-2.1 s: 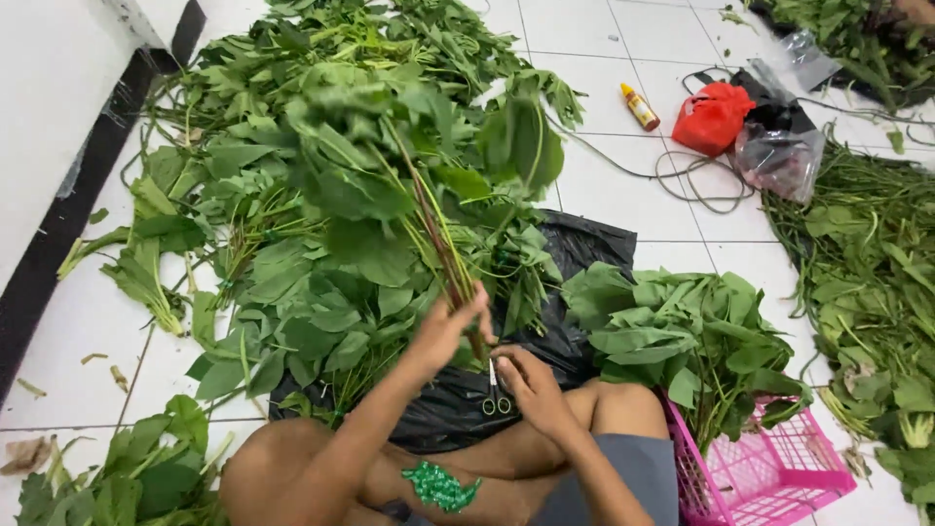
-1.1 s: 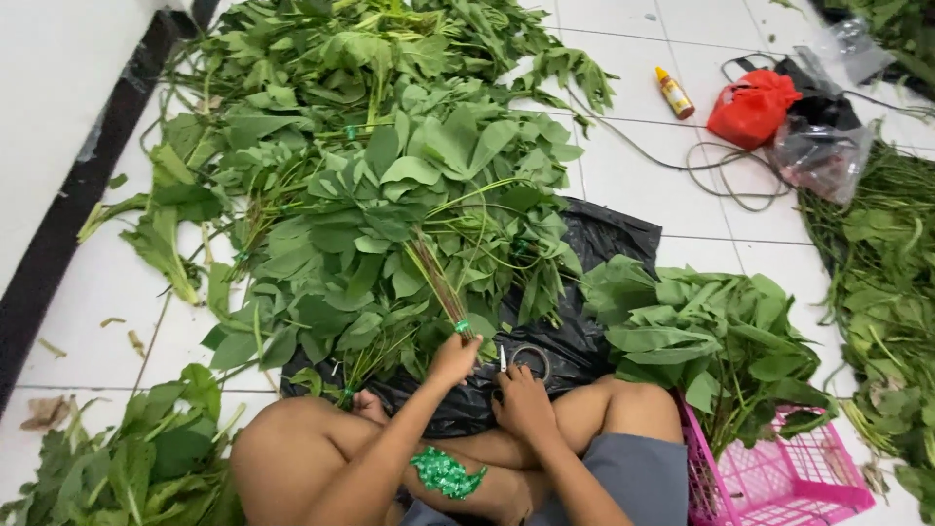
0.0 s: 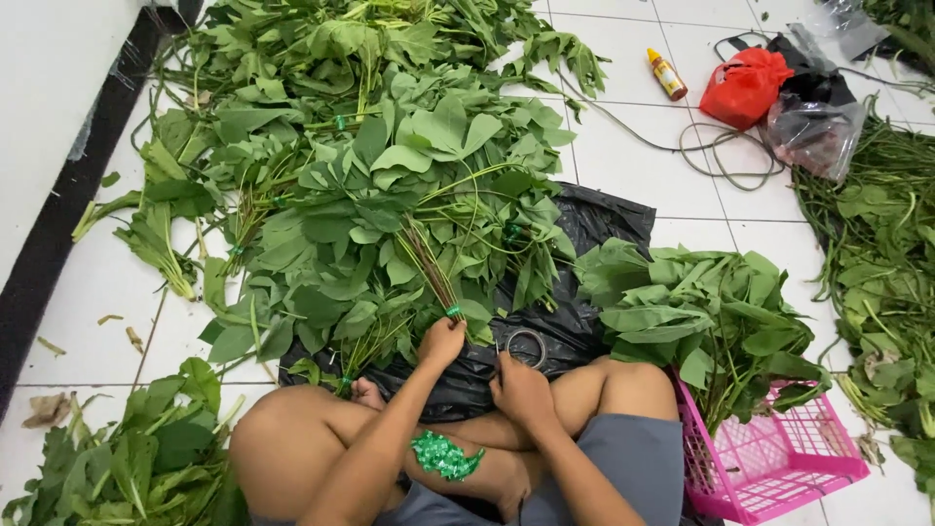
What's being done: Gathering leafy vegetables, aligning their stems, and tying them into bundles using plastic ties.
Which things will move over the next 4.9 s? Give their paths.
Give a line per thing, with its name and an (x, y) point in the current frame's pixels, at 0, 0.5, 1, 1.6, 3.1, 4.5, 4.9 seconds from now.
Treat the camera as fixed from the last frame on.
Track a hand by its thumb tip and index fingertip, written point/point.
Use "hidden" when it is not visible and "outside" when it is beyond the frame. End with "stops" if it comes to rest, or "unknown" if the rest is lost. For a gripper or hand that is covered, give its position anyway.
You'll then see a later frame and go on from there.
leafy bundle with reddish stems: (397, 202) (398, 196) (392, 192) (387, 194) (398, 190) (393, 220) (396, 226)
small scissors: (500, 359) (503, 358) (502, 357) (465, 354) (458, 346) (497, 373) (497, 373)
green plastic tie: (453, 311) (445, 305) (435, 298) (419, 298) (432, 295) (474, 317) (474, 323)
left hand: (462, 320)/(456, 334) (462, 301)/(464, 330) (429, 272)/(440, 289) (378, 264)/(430, 296) (410, 272)/(442, 287) (472, 294)/(472, 305) (472, 296)/(475, 295)
right hand: (499, 381)/(503, 373) (499, 387)/(510, 355) (507, 384)/(513, 371) (465, 373)/(458, 359) (443, 345)/(452, 339) (484, 312)/(481, 313) (493, 314)/(491, 322)

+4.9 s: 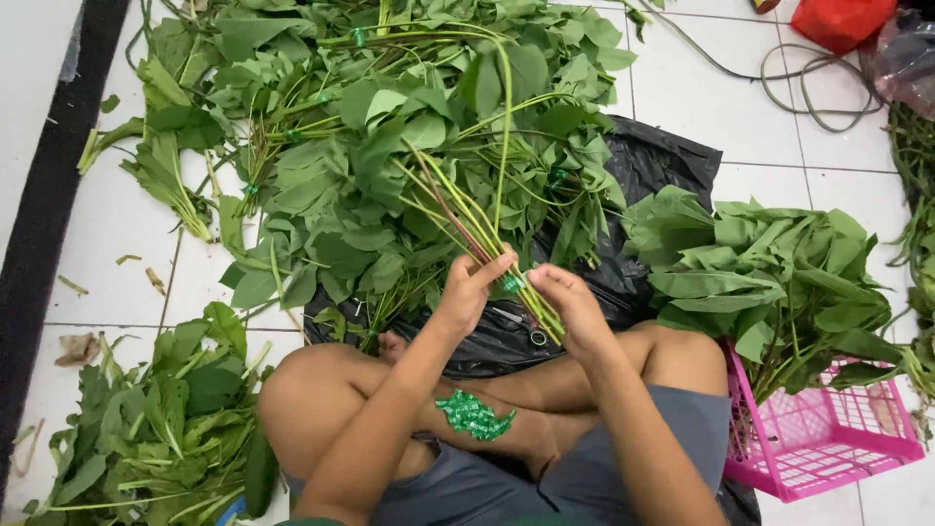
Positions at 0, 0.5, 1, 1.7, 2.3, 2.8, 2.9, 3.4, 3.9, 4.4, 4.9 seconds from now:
leafy bundle with reddish stems: (424, 161) (400, 168) (385, 184) (386, 191) (386, 191) (386, 191) (386, 191) (386, 191) (386, 191) (386, 191) (372, 185)
green plastic tie: (513, 283) (522, 298) (541, 316) (559, 331) (546, 353) (512, 372) (504, 378) (479, 392) (487, 400) (457, 403) (457, 403)
left hand: (513, 255)/(515, 252) (520, 255)/(512, 258) (495, 246)/(481, 274) (547, 353)/(555, 324) (544, 381)/(556, 344) (515, 397)/(522, 383) (505, 402)/(511, 389) (472, 390)/(454, 388) (479, 406)/(476, 401) (475, 372)/(460, 365) (454, 269)/(439, 264)
right hand: (534, 274)/(530, 283) (536, 314)/(528, 326) (550, 324)/(547, 322) (548, 348)/(570, 322) (546, 380)/(559, 347) (538, 396)/(537, 384) (537, 399)/(528, 392) (509, 414)/(509, 414) (506, 414)/(508, 416) (521, 387)/(525, 387) (464, 277)/(478, 240)

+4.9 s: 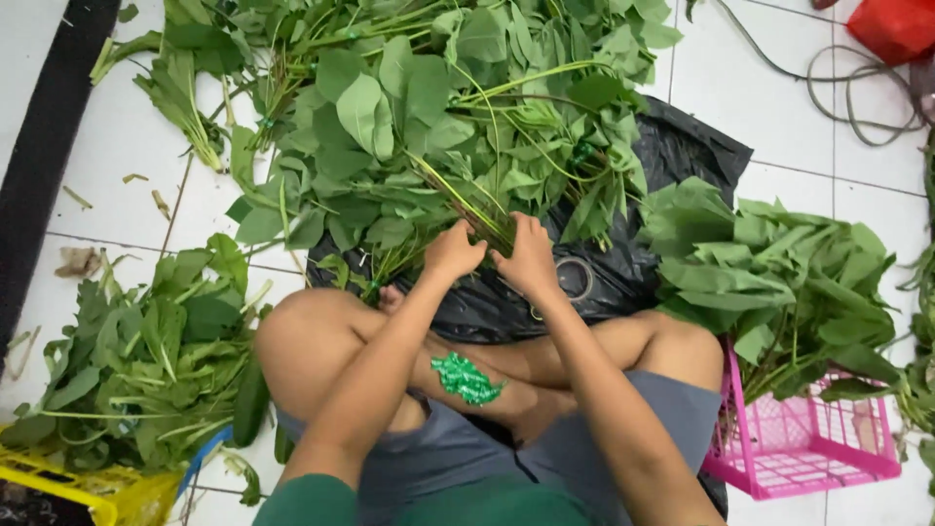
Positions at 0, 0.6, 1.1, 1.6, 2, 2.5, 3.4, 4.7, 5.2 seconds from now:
leafy bundle with reddish stems: (409, 146) (419, 149) (425, 147) (536, 209) (771, 298) (831, 305) (779, 305) (803, 295) (803, 295)
left hand: (484, 243)/(469, 237) (488, 246)/(478, 266) (485, 247)/(496, 259) (556, 323)/(562, 287) outside/(889, 473) (890, 423)/(812, 360) (816, 371)/(804, 374) (448, 211)/(443, 202) (428, 114)/(426, 94)
right hand: (495, 254)/(514, 217) (512, 235)/(518, 234) (513, 245)/(519, 250) (641, 367)/(668, 376) (797, 435)/(812, 432) (830, 443)/(832, 439) (793, 432)/(785, 441) (495, 298)/(500, 304) (458, 171)/(460, 171)

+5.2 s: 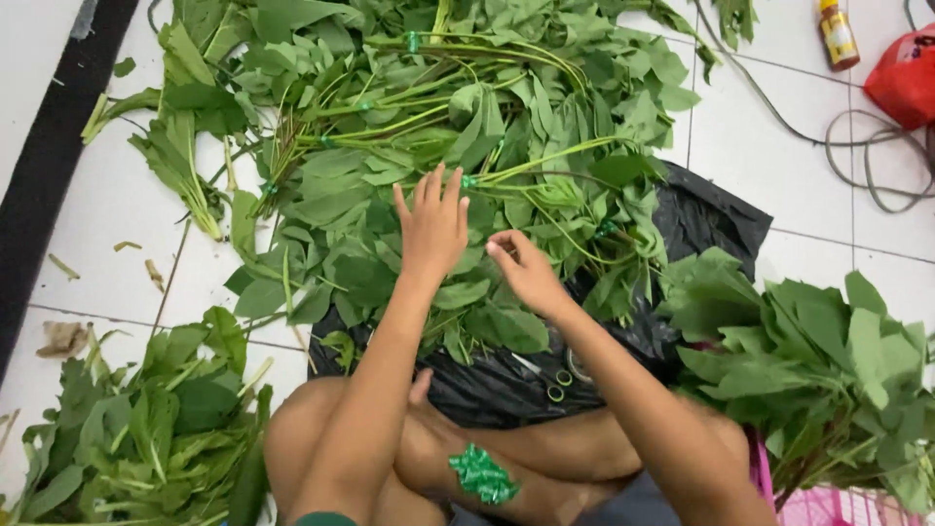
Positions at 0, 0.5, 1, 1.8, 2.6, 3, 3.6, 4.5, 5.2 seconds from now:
small scissors: (546, 378) (546, 378) (546, 378) hidden (547, 390) (547, 385) (573, 416) (553, 451) (546, 430)
thin leafy bundle with green stems: (562, 153) (585, 189) (634, 185) (410, 220) (461, 197) (499, 189) (503, 181) (530, 166) (545, 168)
green plastic tie: (469, 181) (526, 263) (564, 408) (550, 380) (530, 369) (513, 360) (523, 376) (532, 380) (540, 375)
left hand: (462, 198)/(458, 173) (516, 270)/(517, 255) (599, 361)/(606, 327) (568, 372)/(565, 373) (526, 356)/(551, 371) (484, 344)/(539, 365) (478, 367)/(556, 378) (486, 368)/(567, 382) (497, 364)/(573, 380)
right hand: (490, 250)/(490, 247) (550, 233)/(530, 238) (573, 372)/(566, 372) (581, 437)/(570, 435) (575, 431)/(577, 414) (578, 419)/(573, 395) (575, 471)/(576, 442) (566, 494)/(553, 481) (536, 461)/(547, 436)

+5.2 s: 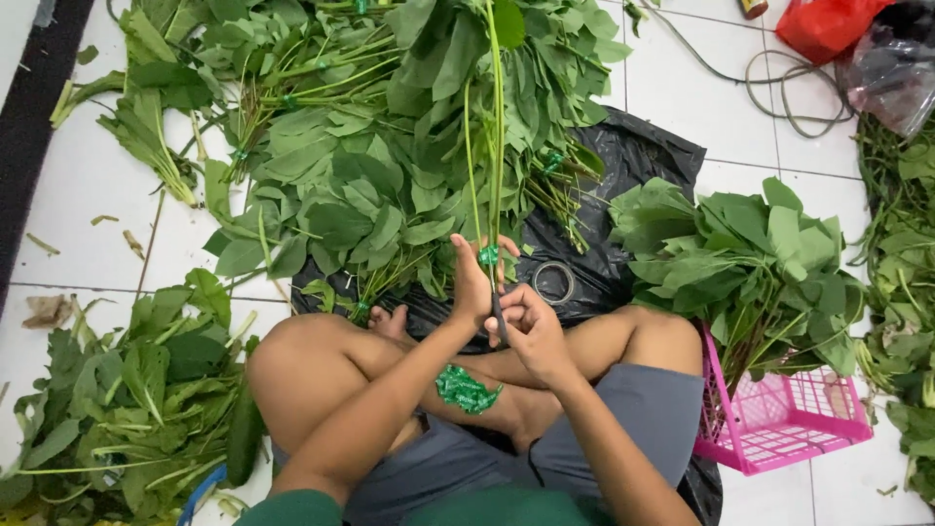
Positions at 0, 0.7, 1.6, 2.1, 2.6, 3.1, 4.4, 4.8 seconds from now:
small scissors: (498, 310) (538, 320) (534, 314) stops
thin leafy bundle with green stems: (479, 95) (470, 111) (486, 108) (509, 100) (513, 105) (531, 117) (514, 128) (476, 142)
green plastic tie: (488, 256) (479, 251) (494, 254) (503, 262) (510, 262) (513, 270) (528, 273) (518, 291)
left hand: (449, 237)/(515, 255) (475, 237)/(510, 240) (484, 237)/(510, 255) (504, 248)/(518, 277) (502, 250)/(531, 254) (511, 254)/(532, 273) (513, 245)/(520, 232) (516, 238)/(520, 237)
right hand: (489, 322)/(498, 305) (535, 329)/(541, 323) (501, 260)/(498, 246) (509, 261)/(510, 260) (513, 267)/(509, 250) (522, 273)/(520, 269) (535, 275)/(529, 286) (530, 296)/(523, 302)

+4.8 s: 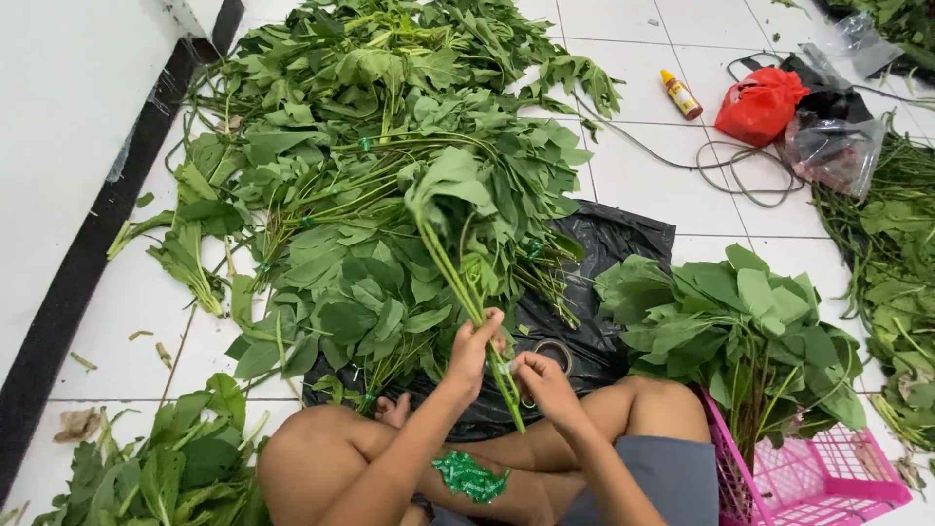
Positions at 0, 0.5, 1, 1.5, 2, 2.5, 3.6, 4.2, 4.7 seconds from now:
thin leafy bundle with green stems: (453, 241) (451, 248) (452, 256) (440, 255) stops
green plastic tie: (507, 367) (505, 376) (474, 431) (529, 405) (544, 419) (545, 415) (478, 413) (453, 437) (459, 444)
left hand: (497, 317)/(501, 317) (480, 320)/(501, 313) (501, 326)/(474, 374) (529, 422)/(528, 419) (536, 418)/(538, 415) (526, 410)/(528, 406) (456, 418)/(452, 423) (434, 442)/(434, 443) (454, 423)/(440, 419)
right hand: (519, 371)/(512, 377) (520, 377)/(513, 385) (498, 437)/(484, 437) (542, 415)/(532, 412) (554, 421)/(550, 412) (560, 416)/(554, 408) (484, 414)/(482, 390) (461, 431)/(463, 413) (470, 419)/(475, 406)

